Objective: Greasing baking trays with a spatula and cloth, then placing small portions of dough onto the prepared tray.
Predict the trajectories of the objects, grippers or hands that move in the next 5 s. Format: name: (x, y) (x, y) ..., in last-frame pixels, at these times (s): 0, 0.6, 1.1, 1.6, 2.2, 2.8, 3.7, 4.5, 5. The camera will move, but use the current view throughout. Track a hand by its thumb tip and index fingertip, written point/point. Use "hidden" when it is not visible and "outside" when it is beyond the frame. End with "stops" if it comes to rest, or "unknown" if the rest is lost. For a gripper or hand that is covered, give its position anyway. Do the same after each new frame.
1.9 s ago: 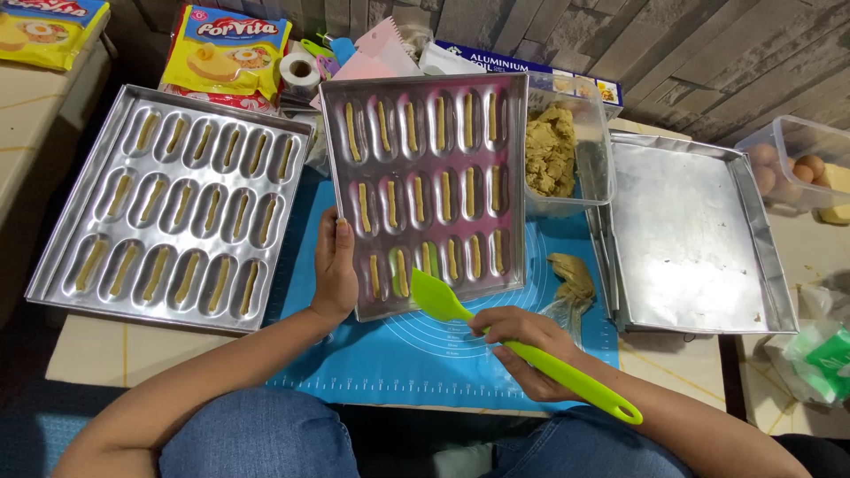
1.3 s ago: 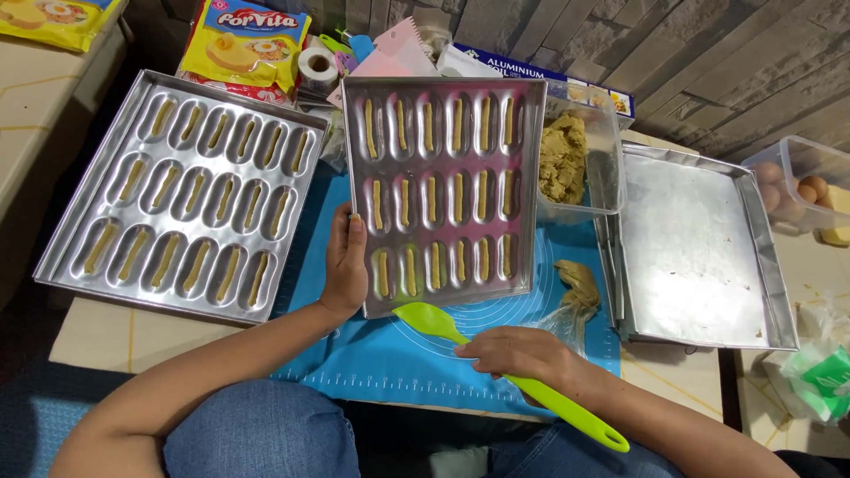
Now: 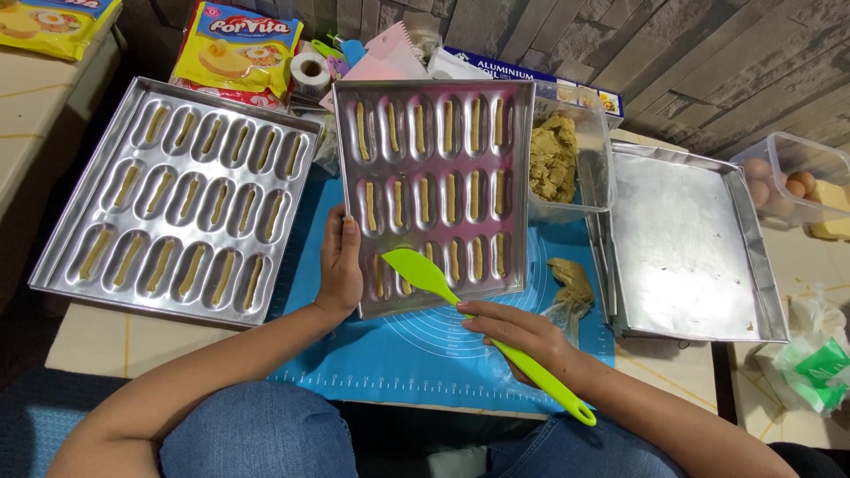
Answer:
lime green spatula: (491, 333) (490, 336) (500, 331) (646, 327) (620, 294) (630, 312) (608, 311) (638, 302) (610, 307)
left hand: (349, 224)/(360, 209) (350, 225)/(363, 209) (350, 224)/(361, 209) (343, 221)/(367, 212) (349, 225)/(370, 217) (339, 224)/(360, 212) (335, 226)/(352, 210) stops
right hand: (487, 339)/(466, 322) (487, 341)/(467, 324) (500, 345)/(480, 320) (627, 310)/(607, 304) (595, 287)/(588, 291) (606, 297)/(603, 311) (588, 304)/(579, 311) (626, 297)/(601, 301) (599, 290)/(574, 304)

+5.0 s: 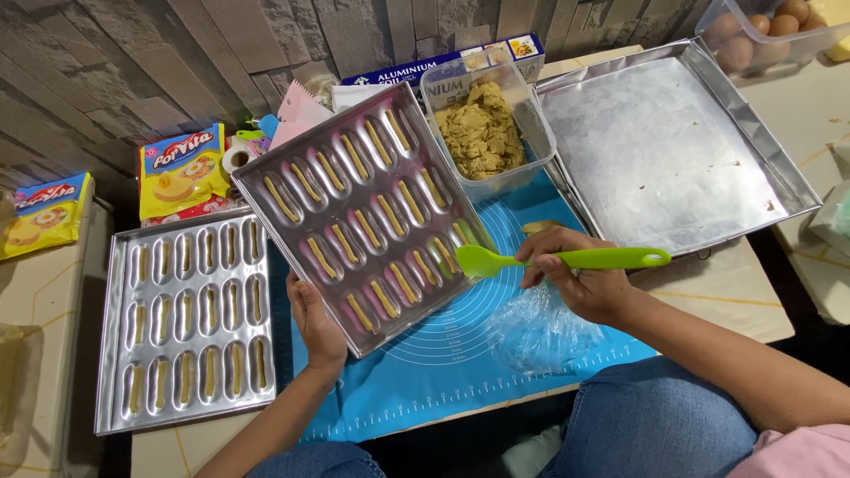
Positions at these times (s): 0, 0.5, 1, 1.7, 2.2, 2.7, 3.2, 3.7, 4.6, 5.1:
lime green spatula: (560, 260) (552, 260) (579, 267) (568, 258) (563, 266) (550, 307) (538, 307) (562, 288) (550, 274) (557, 271)
right hand: (537, 250)/(529, 270) (528, 260)/(522, 266) (549, 263)/(550, 273) (541, 251)/(538, 269) (529, 268)/(536, 272) (531, 311)/(528, 310) (520, 314)/(515, 311) (539, 287)/(524, 291) (535, 272)/(521, 278) (541, 267)/(528, 275)

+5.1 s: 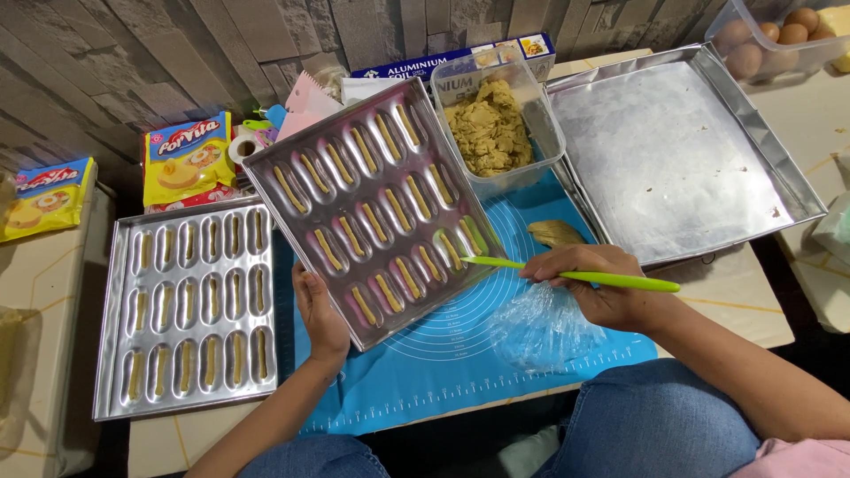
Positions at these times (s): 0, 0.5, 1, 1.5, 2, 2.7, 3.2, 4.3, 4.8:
lime green spatula: (567, 274) (571, 277) (576, 261) (594, 261) (566, 269) (577, 266) (566, 267) (557, 260) (576, 268)
right hand: (551, 269)/(537, 277) (554, 275)/(543, 287) (558, 265)/(551, 274) (572, 255)/(566, 256) (547, 268)/(541, 269) (559, 262)/(552, 265) (553, 266)/(545, 270) (550, 249)/(532, 260) (554, 261)/(551, 263)

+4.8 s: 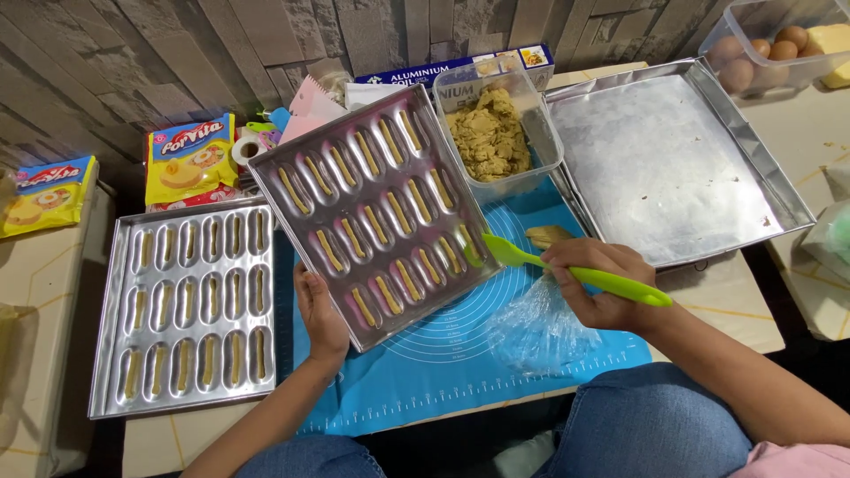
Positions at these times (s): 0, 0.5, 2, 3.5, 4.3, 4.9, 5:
metal tray with oval molds and dough strips: (382, 219) (384, 219) (152, 284) (187, 287) stops
lime green spatula: (575, 271) (564, 272) (641, 228) (654, 231) (487, 264) (448, 203) (465, 182)
left hand: (303, 278)/(324, 256) (303, 279)/(322, 257) (130, 376)/(129, 363) (145, 387)/(130, 373) (354, 278)/(350, 252) (409, 163)/(417, 135) (402, 157)/(403, 120)
right hand: (554, 264)/(550, 265) (544, 265)/(543, 268) (654, 220)/(651, 216) (631, 229)/(623, 230) (492, 283)/(483, 286) (450, 213)/(439, 213) (470, 202)/(453, 197)

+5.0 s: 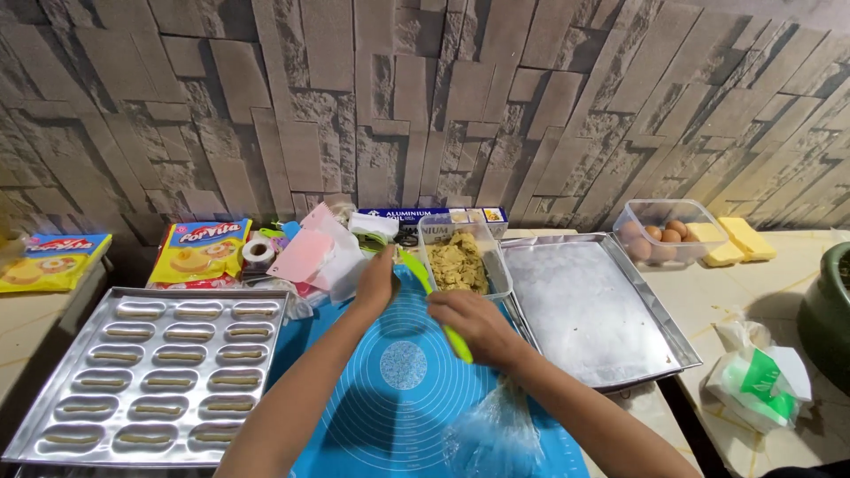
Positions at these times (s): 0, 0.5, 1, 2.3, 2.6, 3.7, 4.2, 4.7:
lime green spatula: (436, 303) (478, 275) stops
flat metal baking tray: (594, 309) (594, 309) (594, 309) (594, 309) (594, 309) (583, 308) (584, 309) (630, 243)
left hand: (386, 275)/(391, 248) (386, 276)/(396, 246) (397, 287)/(412, 262) (403, 279)/(409, 276) (402, 336)/(408, 330) (386, 368)/(404, 352) (390, 370)/(406, 348) (397, 367)/(404, 334)
right hand: (439, 319)/(426, 313) (494, 317)/(463, 281) (500, 311)/(464, 279) (505, 299)/(475, 272) (587, 252)/(573, 253) (656, 307)/(670, 316) (663, 307)/(666, 309) (725, 285)/(712, 274)

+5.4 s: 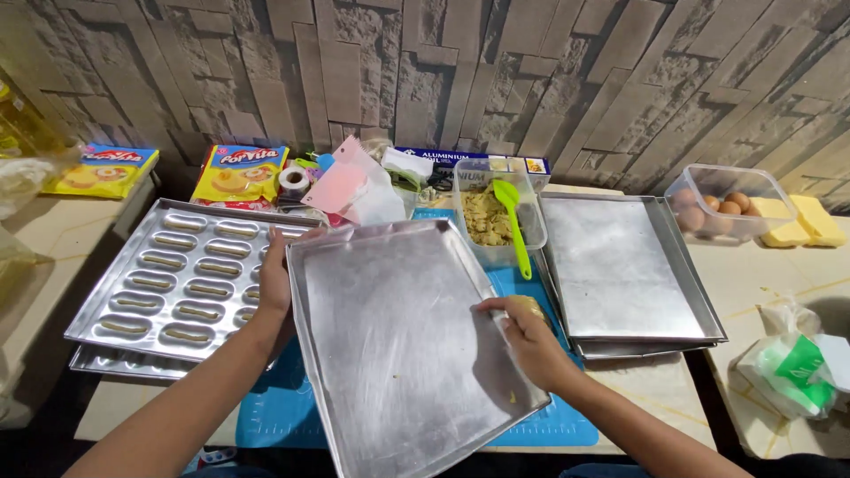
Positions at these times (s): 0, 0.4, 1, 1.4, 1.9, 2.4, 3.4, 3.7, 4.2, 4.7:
small crumpled greasing cloth: hidden hidden hidden hidden hidden hidden (435, 269) (437, 257) (440, 309) (416, 253)
left hand: (286, 229)/(325, 230) (321, 252)/(322, 251) (400, 267)/(403, 240) (441, 213)/(440, 202) (437, 203)/(439, 204) (450, 201)/(447, 202) (371, 262)/(383, 248) (380, 311)/(379, 252) (368, 338)/(374, 246) (373, 347)/(376, 249)
right hand: (511, 321)/(479, 305) (485, 334)/(468, 310) (498, 350)/(496, 331) (504, 347)/(521, 345) (502, 338)/(523, 347) (502, 340)/(520, 342) (441, 266)/(432, 261) (443, 264)/(438, 265) (449, 309)/(446, 316) (424, 255)/(416, 256)

